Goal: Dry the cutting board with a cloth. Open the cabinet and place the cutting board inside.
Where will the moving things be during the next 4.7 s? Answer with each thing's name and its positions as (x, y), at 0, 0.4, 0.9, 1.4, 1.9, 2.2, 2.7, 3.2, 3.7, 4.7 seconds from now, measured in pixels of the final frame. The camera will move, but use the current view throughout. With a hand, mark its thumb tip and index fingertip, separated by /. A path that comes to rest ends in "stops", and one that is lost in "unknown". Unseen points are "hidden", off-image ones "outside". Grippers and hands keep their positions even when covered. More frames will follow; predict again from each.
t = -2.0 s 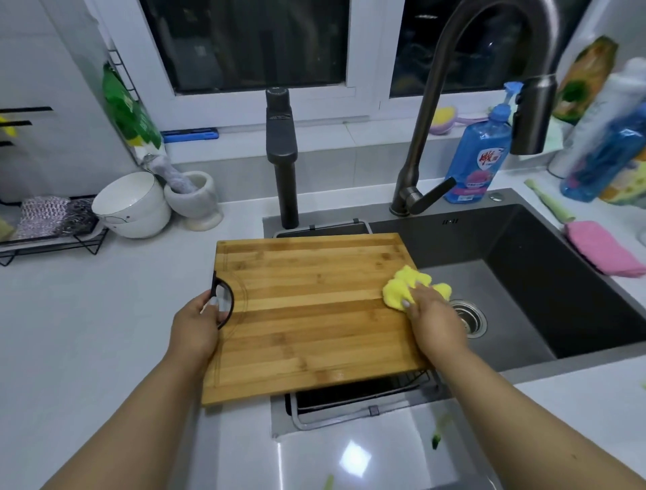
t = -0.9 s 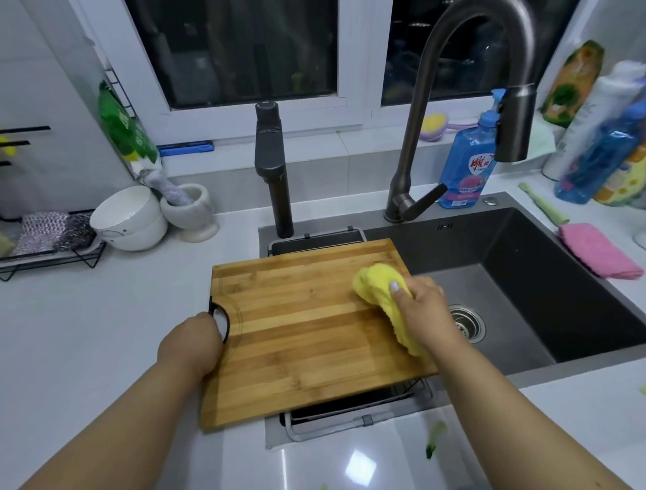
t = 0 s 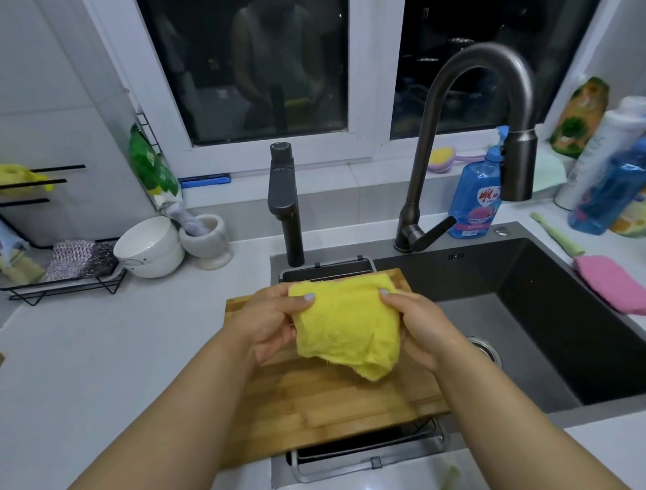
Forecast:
yellow cloth: (346, 323) (342, 331) (340, 243) (289, 189) (284, 191) stops
left hand: (315, 300)/(318, 292) (334, 287)/(343, 300) (307, 207)/(311, 205) (256, 189)/(248, 174) (248, 249)/(251, 254) (253, 290)/(257, 300) (202, 370)/(212, 378) outside unknown
right hand: (377, 293)/(368, 293) (365, 324)/(329, 310) (371, 234)/(352, 233) (308, 193)/(307, 198) (330, 246)/(325, 256) (308, 275)/(299, 288) (246, 328)/(238, 349) outside outside outside

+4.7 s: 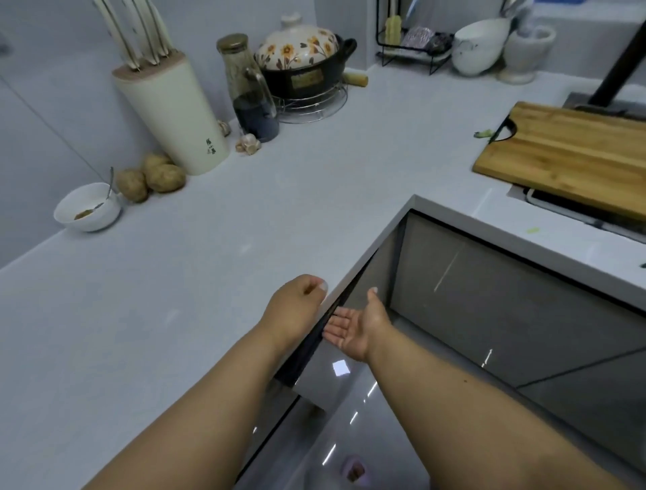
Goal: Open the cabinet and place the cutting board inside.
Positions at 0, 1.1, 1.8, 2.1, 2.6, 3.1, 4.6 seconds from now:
bamboo cutting board: (575, 157) (575, 157) (575, 157) (608, 163) (627, 143) outside (491, 253)
grey cabinet door: (348, 308) (470, 325) (483, 313) (485, 318) (496, 306) stops
left hand: (320, 280)/(324, 281) (356, 281)/(358, 247) (471, 226)/(460, 197) (521, 202)/(512, 176) (510, 186)/(502, 176) (523, 129)/(520, 137) (410, 256)/(424, 266)
right hand: (370, 285)/(327, 316) (524, 300)/(524, 297) (611, 200)/(597, 205) (625, 166)/(607, 194) (633, 128)/(622, 134) outside (639, 185)/(597, 197)

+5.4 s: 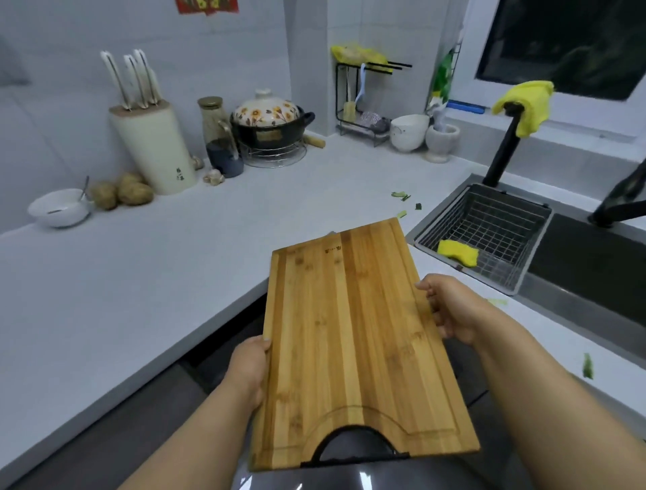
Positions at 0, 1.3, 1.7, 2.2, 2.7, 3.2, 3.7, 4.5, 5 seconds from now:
bamboo cutting board: (353, 338) (286, 352) (283, 333) (276, 326) (271, 327) (268, 330) (266, 325) (268, 317) (268, 317)
grey cabinet door: (390, 329) (390, 329) (390, 329) (390, 329) (390, 329) (390, 329) (390, 329) (390, 329) (374, 339)
left hand: (267, 341)/(288, 344) (223, 373)/(238, 371) (227, 352)/(241, 354) (232, 350)/(241, 345) (237, 360)/(252, 367) (239, 363)/(244, 366) (234, 354)/(236, 356) (272, 324)/(277, 329) (318, 315)/(322, 321)
right hand: (415, 286)/(422, 299) (344, 342)/(337, 342) (323, 331)/(326, 324) (306, 317)/(309, 313) (298, 317)/(297, 316) (297, 327)/(293, 322) (286, 325)/(284, 318) (303, 303)/(297, 300) (389, 298)/(390, 291)

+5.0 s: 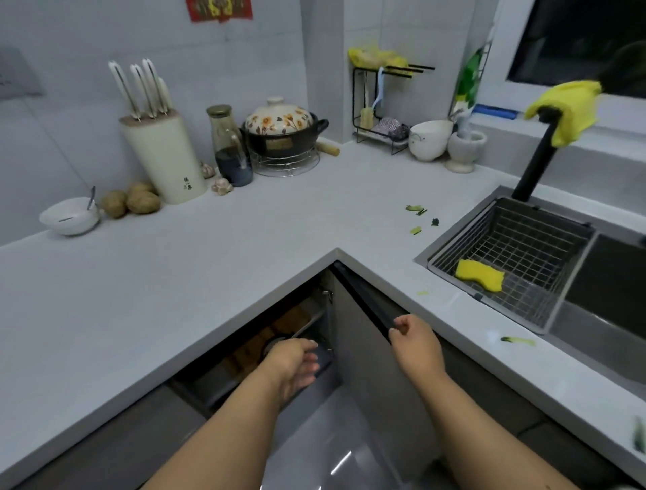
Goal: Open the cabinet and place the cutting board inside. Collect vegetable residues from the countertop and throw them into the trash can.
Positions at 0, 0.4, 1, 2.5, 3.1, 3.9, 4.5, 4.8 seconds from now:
grey cabinet door: (378, 369) (380, 377) (274, 357) (307, 283) hidden hidden hidden hidden
dark green peel scrap: (435, 222) (435, 222) (435, 222) (435, 222) (436, 221) (378, 214) (387, 210) (373, 206)
bunch of green vegetable scraps: (414, 208) (414, 208) (414, 208) (414, 208) (414, 208) (410, 210) (391, 202) (376, 199)
left hand: (312, 344)/(317, 349) (311, 360)/(317, 363) (241, 336)/(248, 342) (351, 218)/(356, 225) (396, 206)/(400, 212) (385, 198)/(394, 207) (392, 197)/(404, 200) (378, 188)/(389, 196)
right hand: (393, 329)/(396, 319) (402, 356)/(407, 369) (271, 355)/(260, 370) (421, 214)/(417, 216) (432, 222)/(437, 220) (414, 211)/(414, 208) (416, 191)/(415, 191) (407, 212)/(408, 214)

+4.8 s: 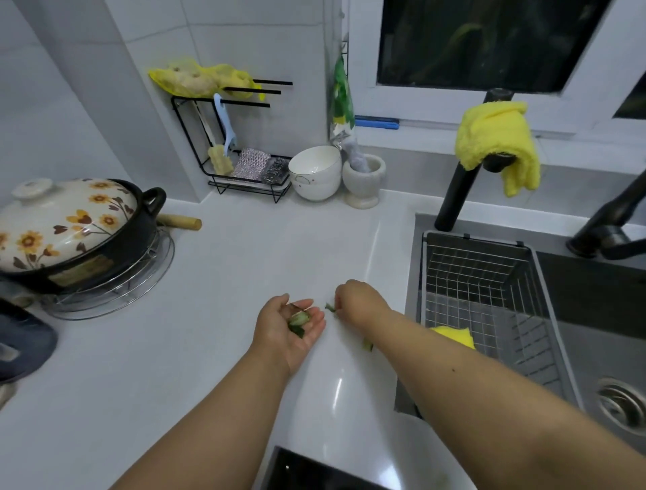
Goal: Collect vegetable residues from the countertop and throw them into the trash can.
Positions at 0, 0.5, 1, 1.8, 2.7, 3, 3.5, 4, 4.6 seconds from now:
bunch of green vegetable scraps: (299, 319) (316, 327) (322, 342) (379, 369) (425, 381) (487, 407) (534, 434) (598, 475) outside
tiny pale green scrap: (443, 484) (443, 484) (443, 484) (443, 484) (459, 398) hidden hidden hidden hidden
dark-tipped peel strip: outside outside outside outside outside outside outside (608, 469) hidden
left hand: (293, 298)/(315, 305) (306, 306)/(333, 309) (321, 321)/(340, 327) (379, 348)/(404, 361) (430, 359)/(453, 375) (499, 383)/(525, 408) (541, 407)/(571, 438) (617, 459)/outside outside
right hand: (342, 309)/(344, 306) (352, 290)/(351, 287) (369, 330)/(366, 326) (435, 425)/(426, 417) (468, 403)/(467, 405) (525, 412)/(509, 399) outside (639, 481)/(628, 470) outside

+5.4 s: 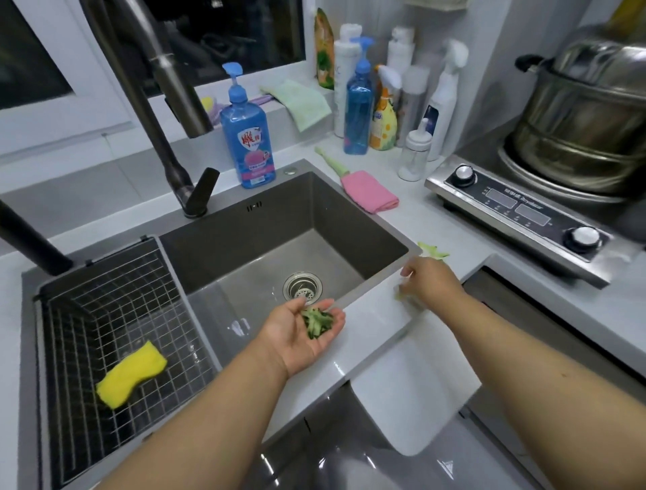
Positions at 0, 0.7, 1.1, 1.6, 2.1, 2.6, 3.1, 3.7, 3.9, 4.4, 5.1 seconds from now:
white trash can lid: (416, 384) (416, 384) (416, 384) (416, 384) (416, 384) (416, 384) (416, 384) (416, 384) (436, 378) (480, 426) (477, 423)
bunch of green vegetable scraps: (317, 321) (368, 299) (364, 293) (364, 288) (378, 269) (372, 277) (372, 314) (381, 392) (377, 400) (378, 393) (422, 396)
small clump of green peels: (432, 252) (432, 252) (430, 250) (420, 249) (381, 258) hidden hidden hidden hidden hidden hidden
left hand: (311, 297)/(337, 304) (364, 276)/(390, 282) (359, 269)/(383, 279) (360, 265)/(383, 274) (376, 250)/(403, 253) (368, 255)/(393, 261) (371, 288)/(399, 299) (382, 363)/(412, 381) (379, 372)/(408, 388) (375, 366)/(403, 382) (394, 344)/(395, 360)
right hand: (397, 288)/(405, 278) (387, 265)/(382, 259) (430, 260)/(430, 246) (428, 252)/(429, 250) (390, 253)/(381, 252) (381, 244)/(391, 250) (405, 282)/(417, 295) (471, 418)/(470, 415) (465, 418)/(469, 412) (522, 464)/(522, 463) (523, 470)/(520, 462)

